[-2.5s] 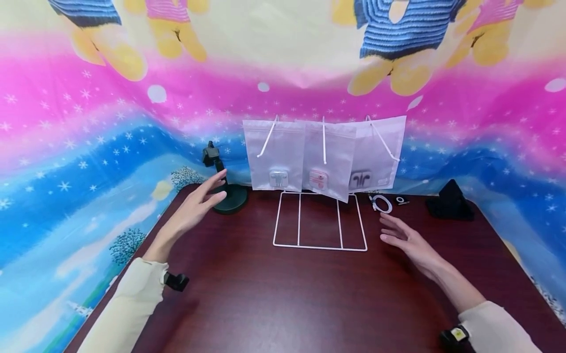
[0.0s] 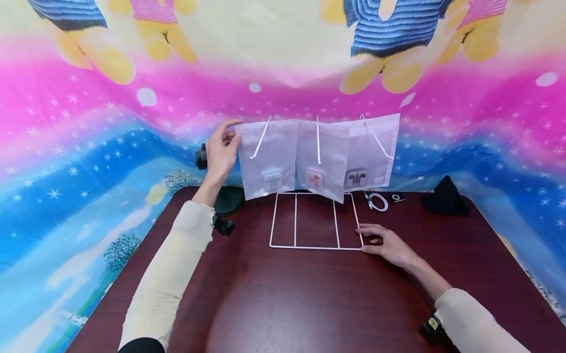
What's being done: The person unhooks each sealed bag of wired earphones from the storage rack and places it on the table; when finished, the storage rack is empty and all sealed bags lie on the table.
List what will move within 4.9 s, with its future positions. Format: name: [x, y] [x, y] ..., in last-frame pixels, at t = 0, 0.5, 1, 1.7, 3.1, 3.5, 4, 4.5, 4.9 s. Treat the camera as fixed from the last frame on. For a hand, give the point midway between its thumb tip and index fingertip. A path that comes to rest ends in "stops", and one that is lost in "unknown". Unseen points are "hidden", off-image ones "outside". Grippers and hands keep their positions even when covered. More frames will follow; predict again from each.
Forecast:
sealed bag with light blue earphones: [268, 159] [266, 163] [262, 173] [253, 189] [223, 222] [220, 221] [226, 239] [228, 250] [232, 258]
left hand: [237, 128] [236, 131] [232, 136] [222, 146] [189, 176] [185, 182] [194, 196] [201, 207] [209, 216]

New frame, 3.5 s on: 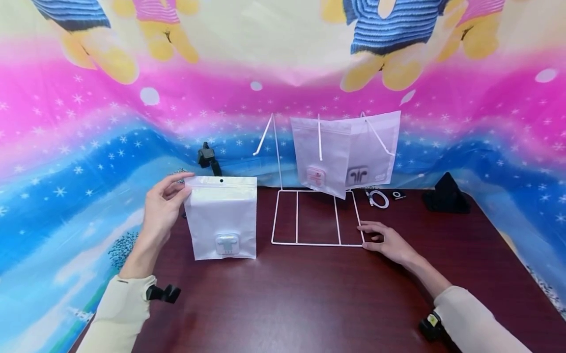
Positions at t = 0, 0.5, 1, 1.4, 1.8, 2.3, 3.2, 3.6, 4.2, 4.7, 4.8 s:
sealed bag with light blue earphones: [222, 218] [229, 236] [231, 247] [235, 255] [237, 255] [240, 256] [246, 259] stops
left hand: [188, 180] [196, 194] [203, 205] [211, 214] [216, 217] [218, 216] [223, 187] [247, 169] [275, 148] [284, 134] [286, 132]

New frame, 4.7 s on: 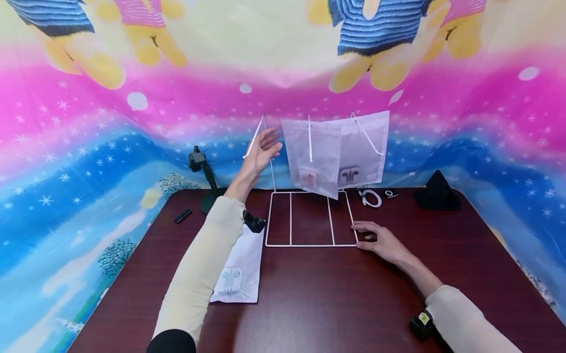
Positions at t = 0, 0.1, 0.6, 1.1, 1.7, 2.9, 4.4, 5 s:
sealed bag with pink earphones: [312, 158] [312, 158] [313, 157] [309, 160] [309, 172] [310, 195] [232, 213] [171, 226]
left hand: [275, 136] [277, 134] [278, 134] [279, 135] [276, 142] [274, 161] [191, 188] [122, 202]

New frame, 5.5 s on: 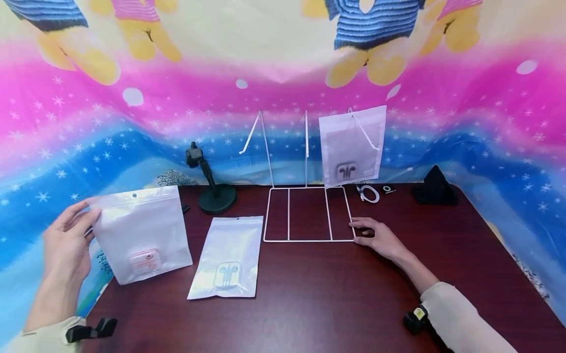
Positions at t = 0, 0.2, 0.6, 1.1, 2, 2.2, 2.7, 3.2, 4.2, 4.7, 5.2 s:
sealed bag with pink earphones: [151, 232] [146, 235] [153, 240] [159, 251] [166, 260] stops
right hand: [347, 231] [347, 231] [346, 231] [346, 231] [346, 231] [346, 231] [347, 231] [347, 230] [347, 229] [349, 226] [367, 201]

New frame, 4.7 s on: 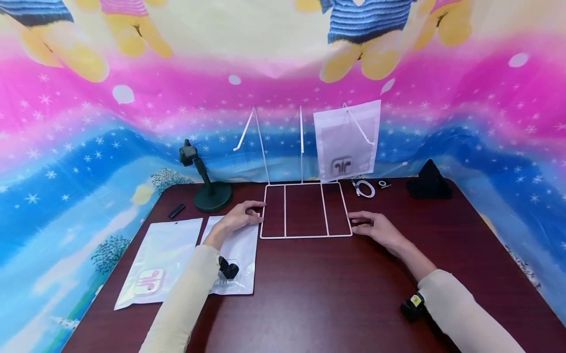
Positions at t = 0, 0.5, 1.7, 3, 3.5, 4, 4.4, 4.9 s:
sealed bag with black earphones: [347, 141] [347, 141] [347, 141] [348, 147] [353, 159] [360, 170] [366, 177] [373, 188]
right hand: [346, 222] [363, 196] [374, 117] [368, 124] [369, 128] [381, 135] [388, 139] [398, 143]

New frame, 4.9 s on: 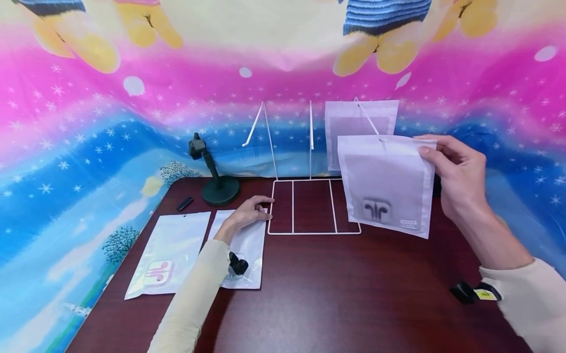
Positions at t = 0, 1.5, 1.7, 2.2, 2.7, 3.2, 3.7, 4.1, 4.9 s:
sealed bag with black earphones: [386, 185] [389, 222] [384, 228] [371, 236] [365, 237] stops
right hand: [415, 140] [415, 185] [409, 185] [389, 194] [379, 198] [378, 200] [386, 199] [391, 192] [399, 129]

